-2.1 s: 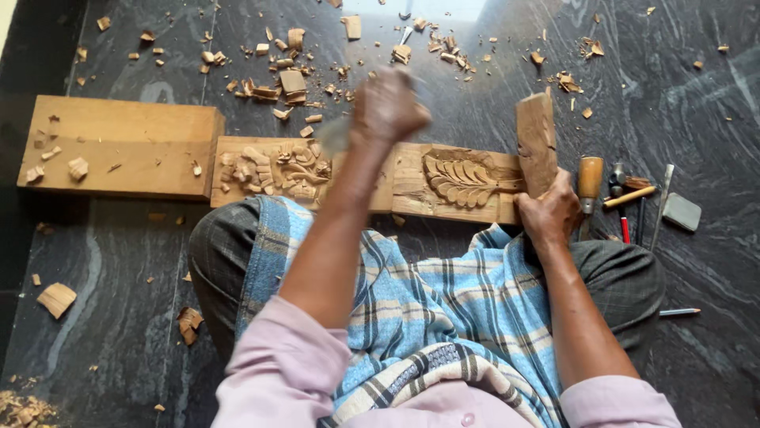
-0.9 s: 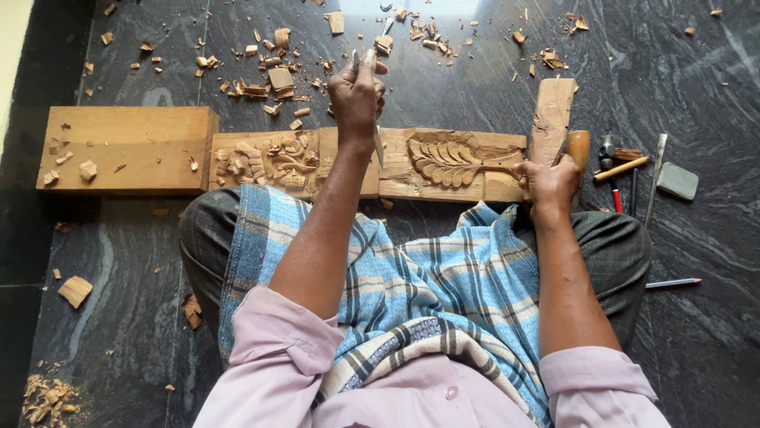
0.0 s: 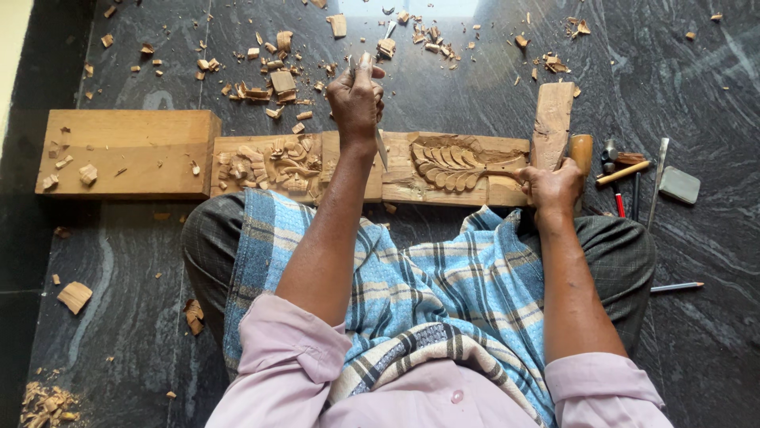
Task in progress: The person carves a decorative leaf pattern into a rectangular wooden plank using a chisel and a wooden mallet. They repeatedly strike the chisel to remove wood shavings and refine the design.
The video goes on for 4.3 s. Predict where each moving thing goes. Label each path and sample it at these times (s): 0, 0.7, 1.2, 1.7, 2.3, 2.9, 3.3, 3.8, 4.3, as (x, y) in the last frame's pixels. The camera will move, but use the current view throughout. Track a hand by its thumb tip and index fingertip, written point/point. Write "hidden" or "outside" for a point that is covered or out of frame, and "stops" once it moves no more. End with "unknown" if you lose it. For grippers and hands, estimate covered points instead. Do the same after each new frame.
flat steel chisel blade: (373, 121) (328, 78) (316, 71) (332, 79) (330, 84) (334, 77) (336, 74) (343, 81) (357, 115)
wooden mallet: (550, 138) (540, 153) (560, 159) (560, 159) (560, 159) (560, 159) (560, 159) (560, 159) (561, 168)
wooden block with leaf carving: (456, 169) (456, 169) (469, 154) (469, 150) (457, 175) (457, 181) (457, 171) (450, 172) (448, 176)
left hand: (365, 61)/(380, 77) (303, 9)/(329, 23) outside/(309, 8) (299, 6)/(330, 22) (297, 9)/(330, 24) (305, 5)/(335, 20) (307, 4)/(338, 17) (324, 11)/(351, 25) (365, 71)/(366, 69)
right hand: (522, 171)/(540, 164) (522, 175)/(581, 146) (441, 189)/(465, 109) (451, 180)/(477, 191) (484, 161)/(527, 132) (488, 162)/(528, 145) (474, 172)/(526, 137) (473, 175)/(512, 155) (523, 194)/(583, 161)

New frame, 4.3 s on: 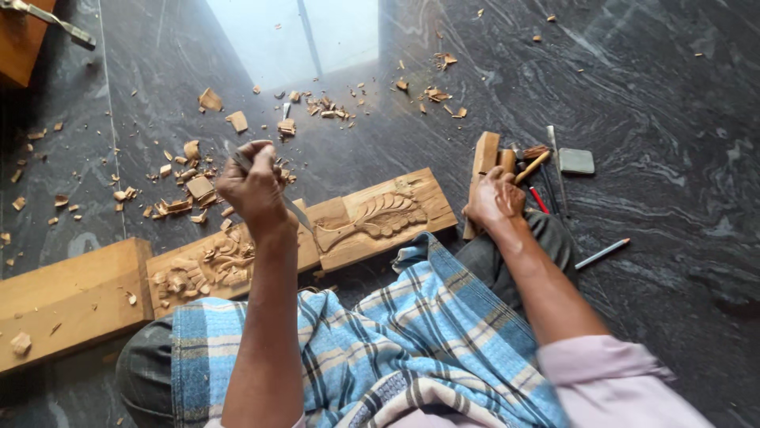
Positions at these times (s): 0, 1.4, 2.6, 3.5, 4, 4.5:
flat steel chisel blade: (273, 190) (465, 151) (484, 149) (458, 157) (455, 158) (452, 152)
wooden mallet: (481, 181) (614, 120) (574, 110) (598, 105) (570, 102) (538, 109)
left hand: (267, 148)/(268, 147) (484, 148)/(482, 137) (500, 142)/(500, 132) (476, 153)/(470, 142) stops
right hand: (467, 208)/(508, 163) (590, 177)/(603, 165) (547, 149)/(571, 132) (553, 144)/(568, 137) (548, 142)/(573, 118) (530, 156)/(549, 143)

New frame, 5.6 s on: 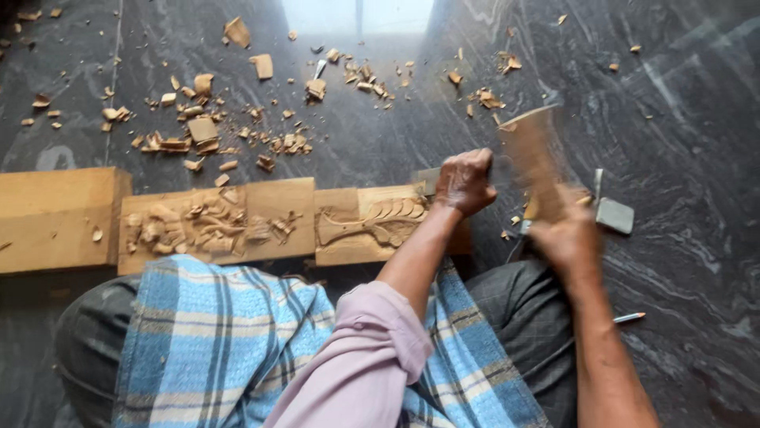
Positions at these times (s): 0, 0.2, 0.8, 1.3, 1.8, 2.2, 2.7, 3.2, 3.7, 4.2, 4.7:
flat steel chisel blade: (456, 176) (417, 162) (490, 179) (489, 173) (481, 172) (474, 170) (481, 169) (469, 170) (471, 171) (498, 186) (474, 169)
wooden mallet: (540, 172) (606, 166) (642, 179) (722, 210) (564, 166) (561, 159) (672, 154) (553, 166) (620, 155) (643, 175) (694, 194)
left hand: (485, 177)/(482, 165) (451, 173)/(451, 164) (516, 182)/(513, 172) (515, 174)/(511, 164) (509, 172)/(505, 163) (507, 165)/(504, 159) (508, 168)/(504, 160) (502, 168)/(501, 160) (497, 169)/(493, 163) (529, 190)/(526, 181) (500, 164)/(497, 160)
right hand: (536, 218)/(566, 183) (558, 197)/(586, 188) (584, 192)/(604, 189) (677, 196)/(716, 199) (592, 189)/(621, 184) (556, 196)/(583, 181) (589, 182)/(595, 196) (549, 206)/(573, 189) (560, 198)/(567, 205) (582, 188)/(604, 188) (636, 180)/(689, 179)

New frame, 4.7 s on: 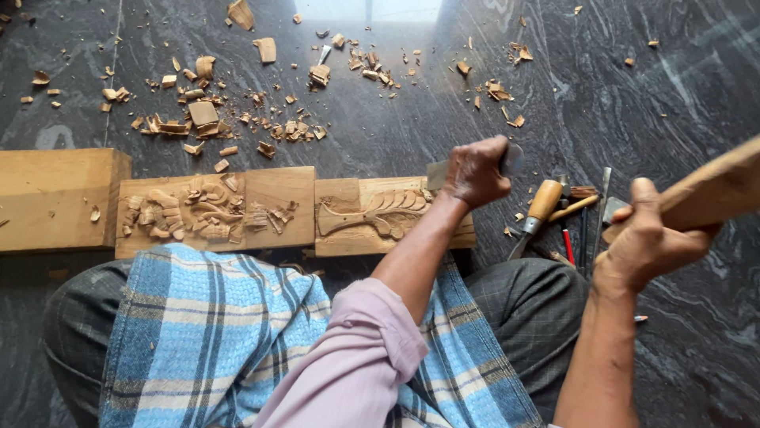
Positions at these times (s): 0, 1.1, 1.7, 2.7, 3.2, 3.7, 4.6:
flat steel chisel blade: (475, 168) (462, 167) (468, 175) (468, 176) (466, 174) (448, 141) (466, 169)
wooden mallet: (701, 200) (541, 162) (522, 183) (587, 175) (586, 175) (556, 174) (599, 171)
left hand: (501, 163)/(498, 159) (495, 170)/(493, 159) (503, 174)/(492, 167) (492, 180)/(488, 170) (489, 179)/(488, 169) (469, 135)/(465, 140) (491, 171)/(488, 160)
right hand: (641, 183)/(696, 184) (536, 206)/(561, 189) (540, 205)/(551, 199) (531, 208)/(549, 204) (521, 209)/(534, 213) (513, 209)/(529, 205) (557, 184)/(563, 186)

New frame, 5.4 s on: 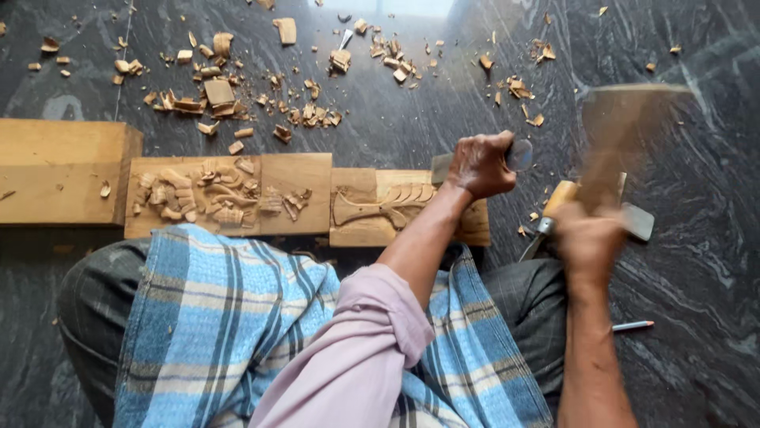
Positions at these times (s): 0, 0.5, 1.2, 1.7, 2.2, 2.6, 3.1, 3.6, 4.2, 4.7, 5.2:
flat steel chisel blade: (481, 162) (484, 169) (479, 161) (478, 163) (493, 166) (472, 155) (471, 156) (465, 151) (465, 154) (459, 155) (504, 171)
wooden mallet: (612, 160) (631, 153) (636, 157) (589, 151) (614, 171) (637, 165) (631, 149) (557, 140) (586, 142) (573, 143) (625, 162)
left hand: (508, 159)/(504, 153) (506, 161)/(503, 154) (504, 164)/(503, 155) (500, 163)/(499, 154) (518, 171)/(519, 160) (499, 156)/(496, 146) (497, 153)/(495, 144) (493, 156)/(490, 145) (487, 152)/(485, 145) (485, 155)/(482, 147) (535, 175)/(533, 164)
right hand: (568, 193)/(581, 195) (561, 186)/(578, 189) (560, 187)/(586, 180) (535, 193)/(555, 187) (562, 190)/(580, 184) (575, 180)/(597, 181) (555, 174)/(562, 184) (533, 191)/(553, 184) (520, 196)/(544, 186) (532, 195)/(557, 186) (571, 180)/(582, 181)

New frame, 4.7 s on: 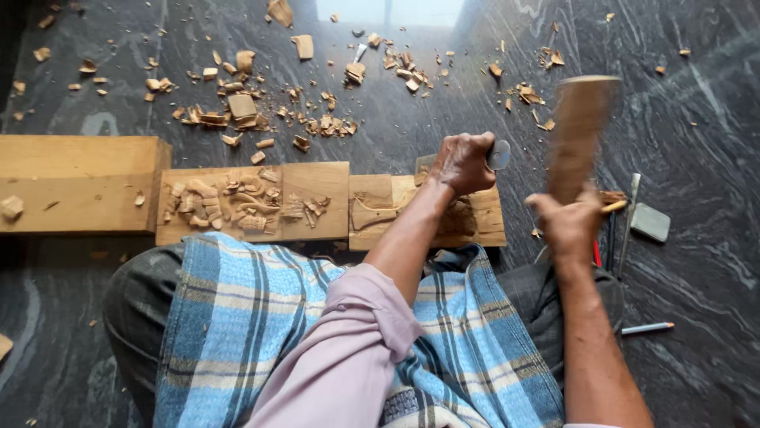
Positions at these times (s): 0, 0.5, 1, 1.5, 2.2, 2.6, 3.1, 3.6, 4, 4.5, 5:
flat steel chisel blade: (463, 162) (507, 176) (474, 168) (462, 166) (477, 172) (476, 173) (467, 173) (476, 171) (475, 177) (402, 69) (410, 167)
wooden mallet: (575, 149) (626, 166) (624, 161) (537, 163) (614, 161) (571, 160) (546, 166) (588, 163) (557, 162) (583, 166) (583, 171)
left hand: (488, 161)/(486, 154) (538, 180)/(535, 169) (500, 168)/(499, 159) (493, 171)/(489, 158) (504, 173)/(501, 162) (503, 178)/(502, 166) (495, 186)/(497, 172) (504, 171)/(501, 161) (504, 179)/(499, 173) (418, 29)/(415, 35) (422, 163)/(421, 151)
right hand: (536, 199)/(560, 191) (574, 185)/(585, 186) (567, 183)/(584, 182) (518, 208)/(543, 192) (554, 188)/(578, 183) (526, 205)/(551, 197) (524, 218)/(547, 203) (536, 205)/(561, 195) (521, 210)/(545, 200) (536, 206)/(557, 203) (536, 206)/(558, 198)

